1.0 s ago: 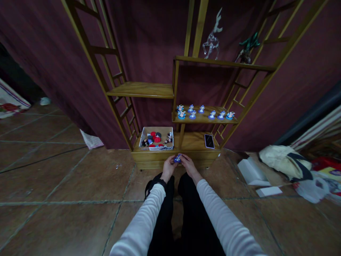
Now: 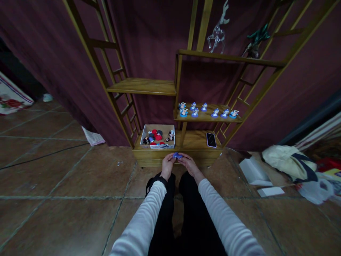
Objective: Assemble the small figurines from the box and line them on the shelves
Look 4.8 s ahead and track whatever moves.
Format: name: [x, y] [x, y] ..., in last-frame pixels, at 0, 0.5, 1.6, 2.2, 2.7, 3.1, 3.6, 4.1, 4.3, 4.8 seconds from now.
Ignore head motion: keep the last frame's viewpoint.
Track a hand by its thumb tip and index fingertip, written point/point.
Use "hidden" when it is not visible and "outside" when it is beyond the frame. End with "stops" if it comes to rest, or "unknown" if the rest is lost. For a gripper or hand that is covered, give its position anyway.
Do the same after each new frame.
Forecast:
small purple and white figurine on a round base: [177, 156] [177, 157] [183, 156] [184, 158] [179, 157] stops

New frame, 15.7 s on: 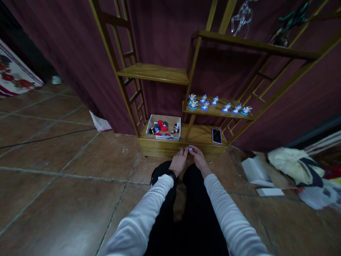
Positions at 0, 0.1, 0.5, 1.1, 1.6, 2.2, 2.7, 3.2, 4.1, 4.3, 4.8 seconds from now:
small purple and white figurine on a round base: [191, 149] [191, 149] [191, 149] [185, 149] [183, 148] [183, 148] stops
left hand: [184, 157]/[189, 148] [184, 157]/[189, 148] [184, 157]/[188, 149] [185, 154]/[186, 148] [182, 151]/[183, 147] stops

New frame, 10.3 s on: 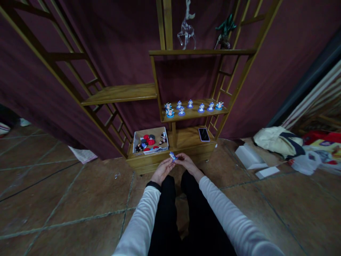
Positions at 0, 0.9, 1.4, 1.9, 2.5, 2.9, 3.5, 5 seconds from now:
small purple and white figurine on a round base: [173, 157] [175, 159] [176, 160] [182, 151] [193, 108] stops
left hand: [172, 160]/[174, 159] [180, 165]/[177, 161] [180, 166]/[176, 160] [179, 164]/[176, 157] [178, 162]/[178, 160] stops
right hand: [176, 162]/[177, 158] [176, 161]/[175, 155] [176, 161]/[176, 156] [183, 151]/[182, 146] [194, 108]/[193, 103] [190, 109]/[188, 104] [189, 107]/[188, 107] [191, 108]/[189, 108]

